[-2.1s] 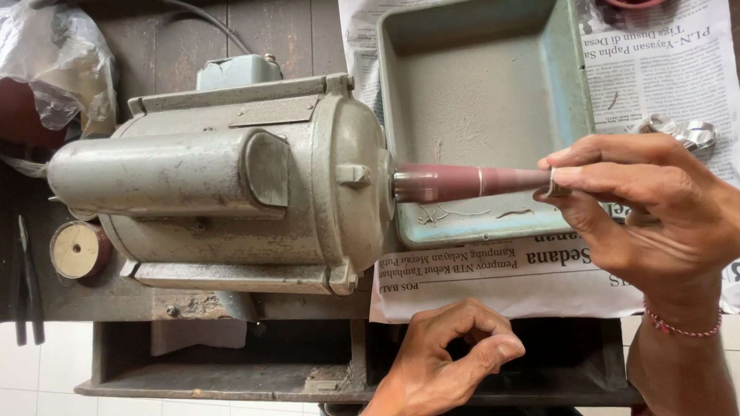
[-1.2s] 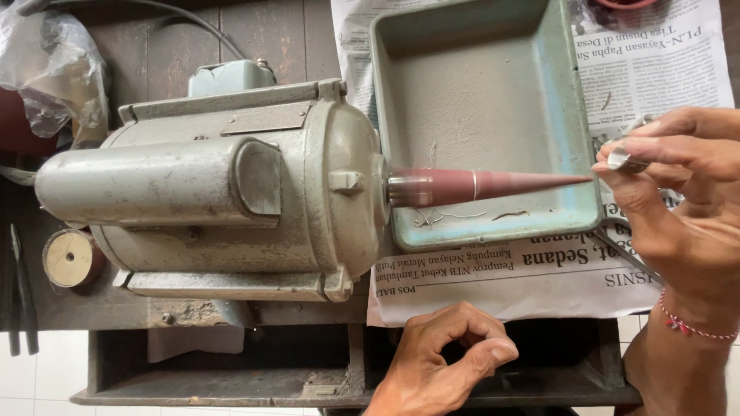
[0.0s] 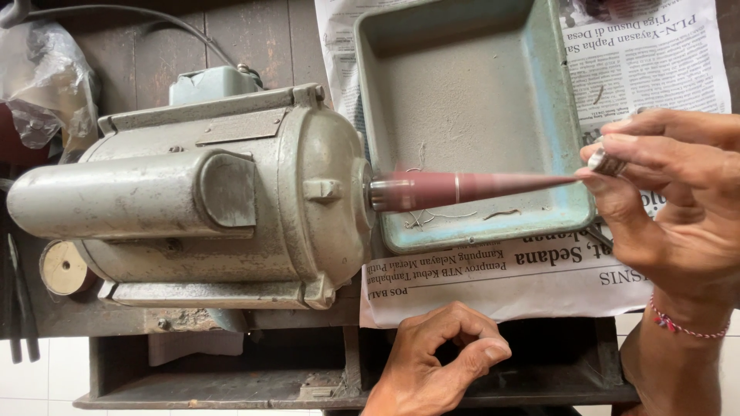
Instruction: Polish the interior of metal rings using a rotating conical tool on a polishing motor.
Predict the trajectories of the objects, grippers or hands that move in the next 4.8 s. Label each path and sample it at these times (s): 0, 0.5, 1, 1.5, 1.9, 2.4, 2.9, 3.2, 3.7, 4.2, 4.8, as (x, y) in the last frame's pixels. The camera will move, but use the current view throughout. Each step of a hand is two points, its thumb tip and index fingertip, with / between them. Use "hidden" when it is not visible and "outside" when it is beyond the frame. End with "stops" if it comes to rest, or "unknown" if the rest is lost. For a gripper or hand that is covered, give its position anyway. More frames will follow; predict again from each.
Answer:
silver metal ring: (606, 163) (552, 195) (547, 190) (552, 188) (544, 182) (545, 178) (545, 182) (546, 179) (542, 181) (549, 185) (552, 191)
right hand: (581, 158)/(604, 134) (539, 197)/(568, 182) (534, 188)/(559, 179) (523, 199)/(555, 193) (527, 198)/(558, 185) (528, 190)/(551, 182) (529, 192)/(557, 191) (530, 187)/(558, 186) (534, 186)/(559, 188) (531, 196)/(561, 190) (531, 206)/(569, 181)

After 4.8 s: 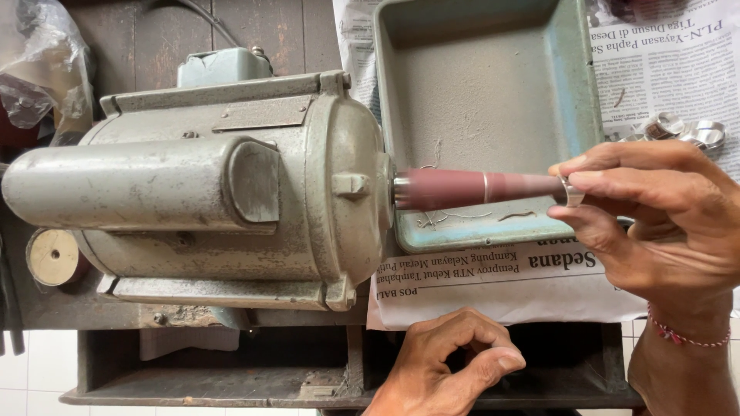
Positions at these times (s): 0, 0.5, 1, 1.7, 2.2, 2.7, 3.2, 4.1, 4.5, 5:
silver metal ring: (571, 191) (560, 184) (559, 188) (553, 195) (555, 188) (588, 180) (653, 172) (564, 195) stops
right hand: (548, 205)/(591, 181) (545, 193)/(571, 164) (541, 194)/(586, 179) (534, 202)/(577, 189) (539, 194)/(579, 184) (577, 194)/(606, 163) (635, 181)/(669, 156) (561, 193)/(573, 191) (555, 188)/(575, 189) (550, 188)/(571, 180)

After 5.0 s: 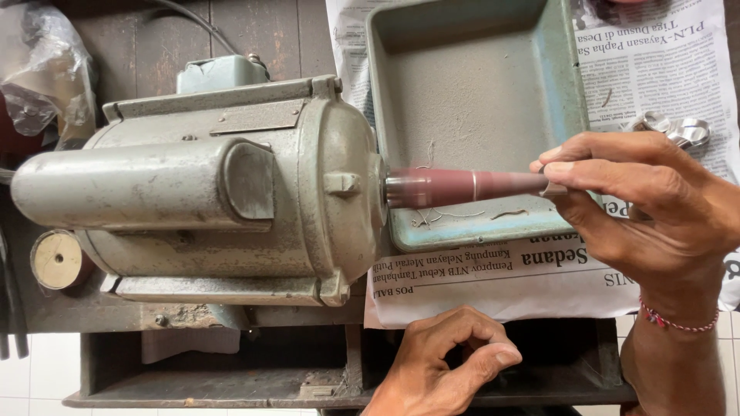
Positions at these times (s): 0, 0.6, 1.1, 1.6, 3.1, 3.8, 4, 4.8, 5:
silver metal ring: (550, 185) (666, 196) (649, 189) (614, 205) (639, 174) (596, 182) (596, 184) (585, 196) (586, 195)
right hand: (542, 181)/(561, 172) (630, 216)/(663, 162) (619, 199)/(644, 147) (583, 220)/(623, 172) (640, 198)/(657, 158) (582, 207)/(614, 173) (577, 206)/(621, 177) (580, 209)/(592, 172) (581, 210)/(594, 175)

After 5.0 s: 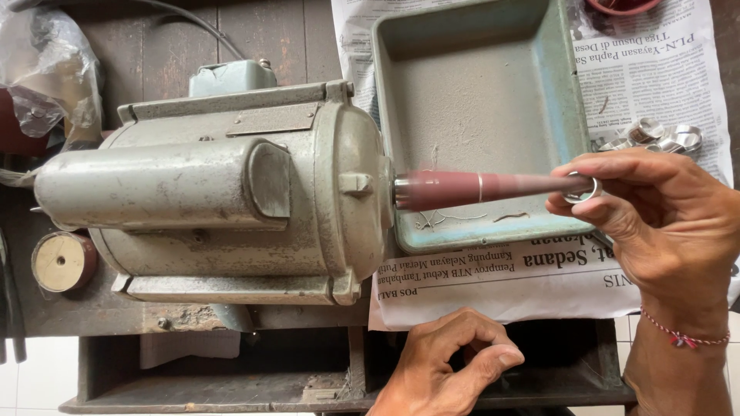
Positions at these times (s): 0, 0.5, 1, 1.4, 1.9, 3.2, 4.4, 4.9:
silver metal ring: (580, 187) (582, 182) (572, 191) (572, 180) (574, 179) (574, 177) (569, 183) (565, 184)
right hand: (576, 202)/(589, 168) (571, 202)/(599, 165) (565, 200)/(586, 175) (566, 195)/(604, 185) (557, 186)/(607, 183) (564, 179)/(574, 192) (556, 174)/(585, 163) (548, 176)/(583, 174)

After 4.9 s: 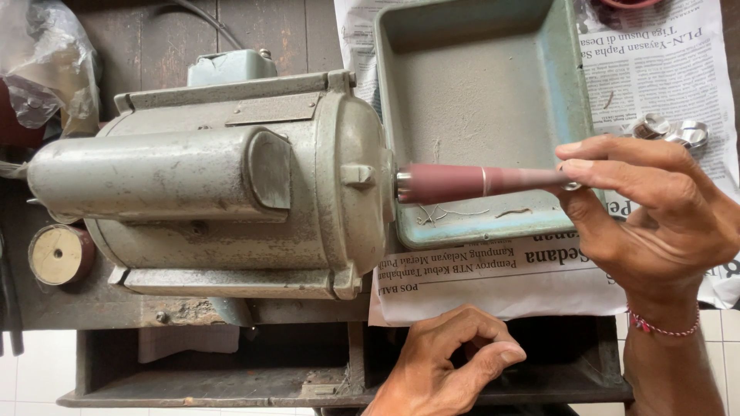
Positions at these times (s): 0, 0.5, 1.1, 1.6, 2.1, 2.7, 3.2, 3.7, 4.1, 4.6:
silver metal ring: (570, 178) (561, 178) (560, 175) (561, 176) (567, 172) (572, 174) (569, 174) (574, 179) (642, 155) (621, 153)
right hand: (553, 170)/(589, 168) (564, 171)/(579, 168) (543, 179)/(590, 177) (542, 174)/(595, 178) (549, 163)/(593, 170) (550, 170)/(600, 174) (549, 183)/(597, 175) (553, 172)/(601, 180) (622, 157)/(630, 134) (631, 150)/(627, 147)

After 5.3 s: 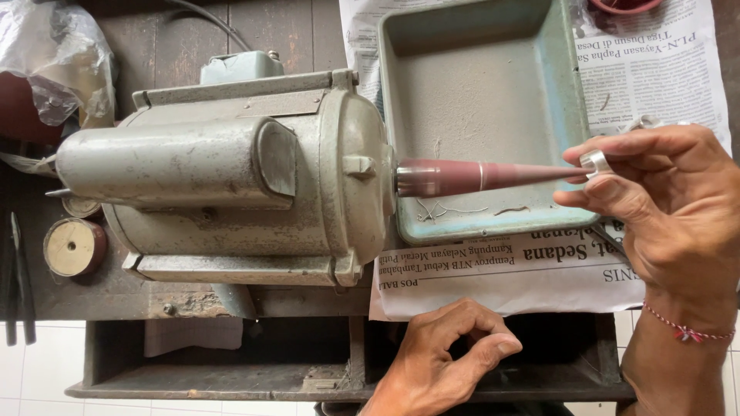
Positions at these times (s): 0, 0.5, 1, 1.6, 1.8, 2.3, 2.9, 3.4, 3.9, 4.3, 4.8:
silver metal ring: (595, 165) (578, 181) (584, 177) (585, 174) (587, 172) (585, 181) (584, 180) (582, 181) (573, 176) (577, 176) (580, 174)
right hand: (585, 181)/(614, 152) (577, 190)/(578, 160) (579, 192)/(594, 158) (571, 198)/(612, 162) (575, 193)/(617, 159) (576, 204)/(597, 167) (579, 199)/(595, 168) (559, 206)/(605, 182) (551, 183)/(589, 171) (552, 187)/(597, 177) (563, 183)/(594, 187)

